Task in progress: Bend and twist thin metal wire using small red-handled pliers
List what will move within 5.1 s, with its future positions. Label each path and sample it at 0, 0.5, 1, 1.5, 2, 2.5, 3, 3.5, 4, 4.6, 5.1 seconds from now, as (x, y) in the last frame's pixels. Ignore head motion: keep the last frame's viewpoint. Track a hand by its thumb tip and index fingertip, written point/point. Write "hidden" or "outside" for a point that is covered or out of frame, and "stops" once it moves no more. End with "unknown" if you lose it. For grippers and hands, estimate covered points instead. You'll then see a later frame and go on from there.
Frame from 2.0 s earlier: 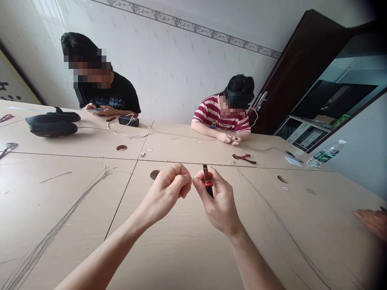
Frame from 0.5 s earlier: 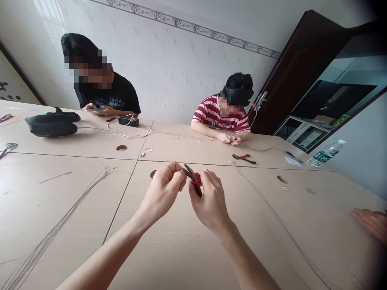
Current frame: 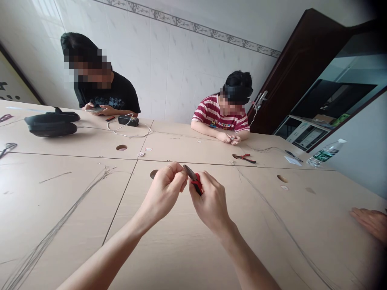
small red-handled pliers: (195, 180) (197, 179) (196, 180) (198, 179) (198, 179) (199, 178) (198, 179) (212, 175) (211, 179) stops
thin metal wire: (184, 168) (186, 171) (187, 174) (188, 175) (189, 175) (188, 172) (187, 170) (191, 174) (194, 177) stops
left hand: (183, 175)/(179, 184) (185, 176)/(181, 185) (187, 178)/(170, 189) (186, 179)/(171, 190) (186, 180)/(171, 190) (184, 176)/(180, 185) (186, 172)/(182, 180) (185, 173)/(181, 180) (187, 177)/(188, 183) (190, 177)/(189, 180) (192, 177)/(188, 184)
right hand: (193, 181)/(194, 189) (196, 181)/(194, 186) (195, 181)/(194, 187) (196, 182)/(198, 189) (197, 182)/(200, 189) (198, 179)/(199, 187) (197, 180)/(197, 188) (200, 177)/(198, 179) (197, 179)/(201, 187) stops

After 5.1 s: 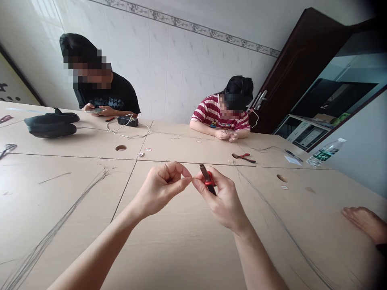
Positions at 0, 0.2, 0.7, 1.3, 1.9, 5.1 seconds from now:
small red-handled pliers: (209, 182) (209, 182) (208, 183) (207, 183) (207, 183) (213, 175)
right hand: (195, 179)/(199, 187) (195, 179)/(199, 186) (197, 179)/(199, 185) (196, 179)/(203, 188) (195, 180)/(203, 189) (204, 172)/(208, 180)

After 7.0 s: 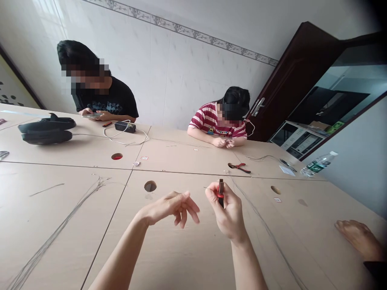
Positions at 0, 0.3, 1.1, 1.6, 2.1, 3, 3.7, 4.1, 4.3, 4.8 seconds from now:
small red-handled pliers: (221, 196) (220, 192) (203, 201) (208, 199) (205, 198) (202, 198) (195, 193) (197, 192) stops
thin metal wire: (200, 193) (200, 202) (185, 194) (192, 190) (192, 192) (188, 189) (185, 185) (189, 185) stops
left hand: (191, 191)/(200, 214) (205, 223)/(195, 275) (180, 173)/(196, 178) (190, 185)/(192, 205) (187, 190)/(185, 198) (182, 186)/(179, 193) (183, 183)/(179, 189) (188, 183)/(185, 192) (188, 184)/(186, 193) (191, 183)/(189, 193)
right hand: (209, 190)/(211, 198) (209, 188)/(210, 195) (193, 195)/(197, 205) (197, 194)/(200, 203) (196, 194)/(199, 202) (195, 194)/(194, 196) (195, 197)/(190, 192) (197, 195)/(193, 192) (197, 195)/(193, 192) (199, 194)/(195, 194)

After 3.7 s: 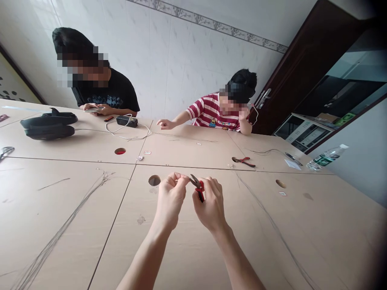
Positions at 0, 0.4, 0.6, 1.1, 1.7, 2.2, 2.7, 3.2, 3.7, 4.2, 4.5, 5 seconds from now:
small red-handled pliers: (200, 188) (202, 187) (202, 187) (204, 186) (201, 188) (198, 189) (194, 192) (193, 195) (192, 194) (191, 195) (192, 195) (202, 193)
thin metal wire: (190, 180) (194, 179) (194, 180) (196, 179) (196, 187) (192, 190) (189, 192) (186, 198) (182, 193) (182, 189) (183, 189) (187, 192)
left hand: (188, 178)/(184, 184) (193, 178)/(190, 186) (193, 179)/(191, 187) (196, 177)/(194, 188) (192, 186)/(195, 194) (185, 191)/(189, 197) (188, 195)/(168, 209) (182, 202)/(161, 215) (178, 196)/(164, 213) (183, 191)/(182, 195) (183, 191)/(182, 197) (184, 194)/(183, 202)
right hand: (200, 192)/(195, 187) (202, 189)/(197, 186) (202, 189)/(198, 186) (204, 188)/(200, 189) (202, 189)/(196, 188) (199, 190)/(193, 189) (196, 192)/(191, 192) (195, 196)/(188, 196) (193, 194)/(187, 195) (192, 196)/(186, 196) (188, 195)/(184, 195) (190, 193)/(191, 201)

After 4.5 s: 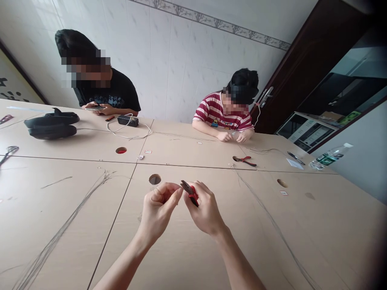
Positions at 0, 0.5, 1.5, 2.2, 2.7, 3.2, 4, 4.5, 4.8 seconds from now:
small red-handled pliers: (191, 193) (201, 191) (209, 188) (223, 182) (224, 181) (204, 181) (192, 166) (195, 171) (199, 171)
thin metal wire: (182, 187) (186, 191) (181, 191) (203, 179) (205, 177) (186, 181) (179, 168) (182, 170) (183, 171)
right hand: (188, 194)/(183, 193) (189, 192)/(190, 199) (199, 187)/(200, 193) (210, 181)/(212, 187) (211, 180)/(213, 187) (193, 181)/(196, 188) (182, 168)/(182, 172) (184, 172)/(183, 176) (185, 173)/(186, 172)

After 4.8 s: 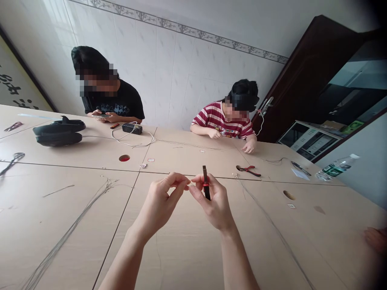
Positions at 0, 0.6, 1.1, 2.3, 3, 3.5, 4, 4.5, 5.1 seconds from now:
small red-handled pliers: (206, 184) (204, 184) (205, 185) (206, 192) (218, 195) (227, 187) (207, 194) (202, 202) (211, 195)
thin metal wire: (189, 184) (189, 184) (190, 185) (171, 183) (199, 189) (206, 191) (174, 191) (177, 192) (193, 189)
left hand: (186, 182)/(189, 189) (187, 181)/(190, 188) (187, 182)/(191, 189) (131, 166)/(129, 147) (195, 181)/(202, 200) (207, 215)/(202, 254) (92, 209)/(123, 202) (157, 164)/(180, 156) (186, 177)/(185, 201)
right hand: (191, 185)/(193, 185) (193, 184)/(194, 189) (193, 184)/(193, 189) (196, 189)/(201, 198) (204, 189)/(207, 199) (214, 181)/(216, 192) (195, 189)/(199, 199) (189, 198)/(193, 206) (197, 188)/(201, 199)

